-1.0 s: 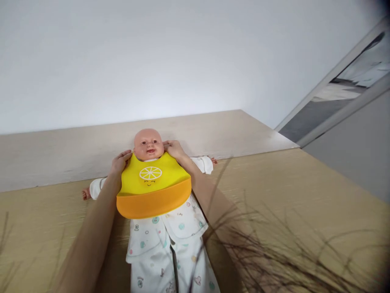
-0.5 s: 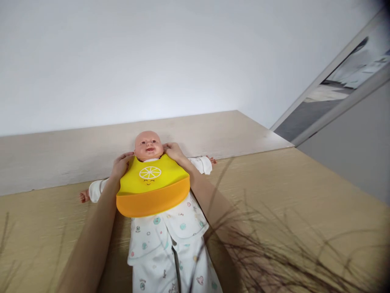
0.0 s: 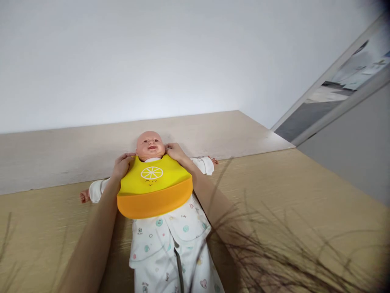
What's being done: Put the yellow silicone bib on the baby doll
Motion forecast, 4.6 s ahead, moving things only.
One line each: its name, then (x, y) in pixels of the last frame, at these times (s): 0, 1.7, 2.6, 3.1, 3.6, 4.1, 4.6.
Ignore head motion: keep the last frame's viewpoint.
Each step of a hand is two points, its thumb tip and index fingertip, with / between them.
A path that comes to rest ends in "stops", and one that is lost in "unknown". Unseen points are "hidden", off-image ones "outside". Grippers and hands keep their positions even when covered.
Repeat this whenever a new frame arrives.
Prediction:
left hand: (135, 158)/(135, 156) (136, 159)/(136, 158) (132, 194)/(133, 182) (114, 185)/(114, 196) (102, 192)/(103, 200) (84, 197)/(86, 207) (91, 196)/(88, 209)
right hand: (167, 153)/(163, 153) (166, 149)/(165, 147) (187, 184)/(181, 167) (202, 177)/(201, 177) (216, 169)/(217, 171) (211, 172)/(213, 176) (212, 173)/(213, 176)

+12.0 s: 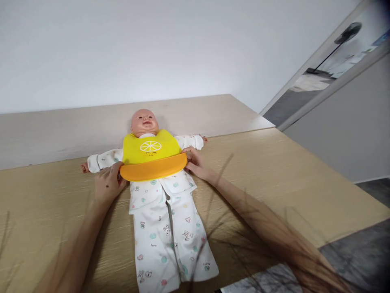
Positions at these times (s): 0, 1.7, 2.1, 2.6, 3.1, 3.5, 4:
left hand: (124, 174)/(122, 165) (122, 171)/(119, 171) (124, 174)/(121, 174) (124, 174)/(122, 175) (123, 173)/(123, 172) (123, 173)/(122, 176) (124, 173)/(121, 177)
right hand: (182, 164)/(182, 155) (183, 160)/(185, 161) (181, 162)/(182, 163) (181, 163)/(180, 164) (180, 166)/(177, 168) (180, 163)/(179, 165) unknown

